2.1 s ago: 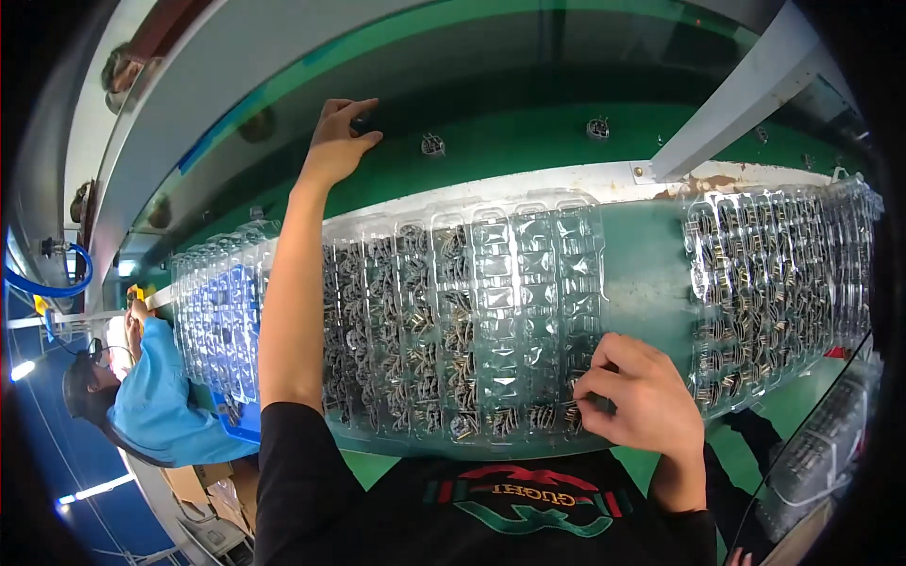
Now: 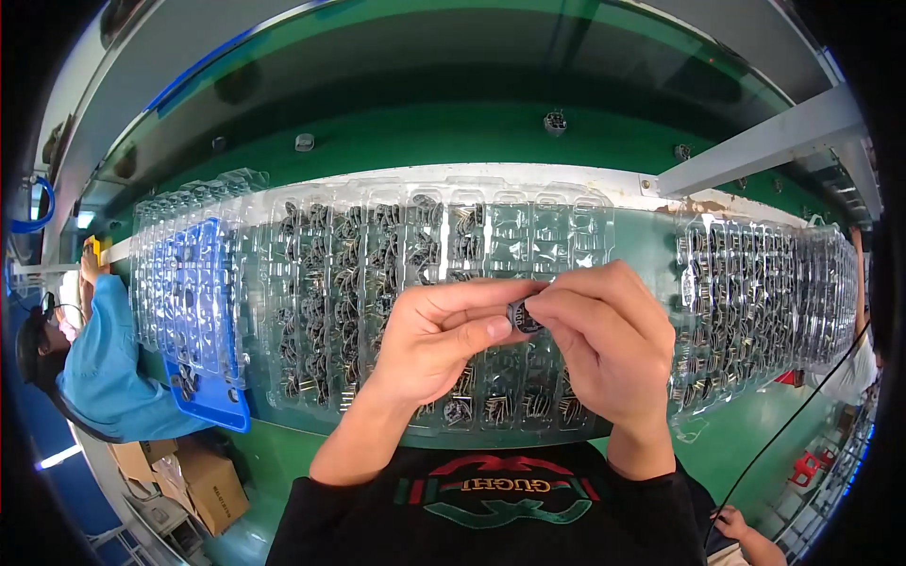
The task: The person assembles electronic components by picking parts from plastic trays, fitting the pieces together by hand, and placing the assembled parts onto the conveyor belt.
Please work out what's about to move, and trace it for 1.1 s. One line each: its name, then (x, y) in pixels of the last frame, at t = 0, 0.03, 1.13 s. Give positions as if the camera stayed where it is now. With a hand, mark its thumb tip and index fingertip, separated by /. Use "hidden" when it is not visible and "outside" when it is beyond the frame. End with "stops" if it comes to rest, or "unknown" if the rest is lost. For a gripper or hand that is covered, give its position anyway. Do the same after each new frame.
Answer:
small round black electronic component: (524, 316) (525, 317) (428, 108)
left hand: (496, 326)/(520, 282) (497, 327)/(521, 282) (446, 112)/(440, 104)
right hand: (543, 313)/(543, 295) (541, 313)/(540, 296) (591, 384)/(592, 373)

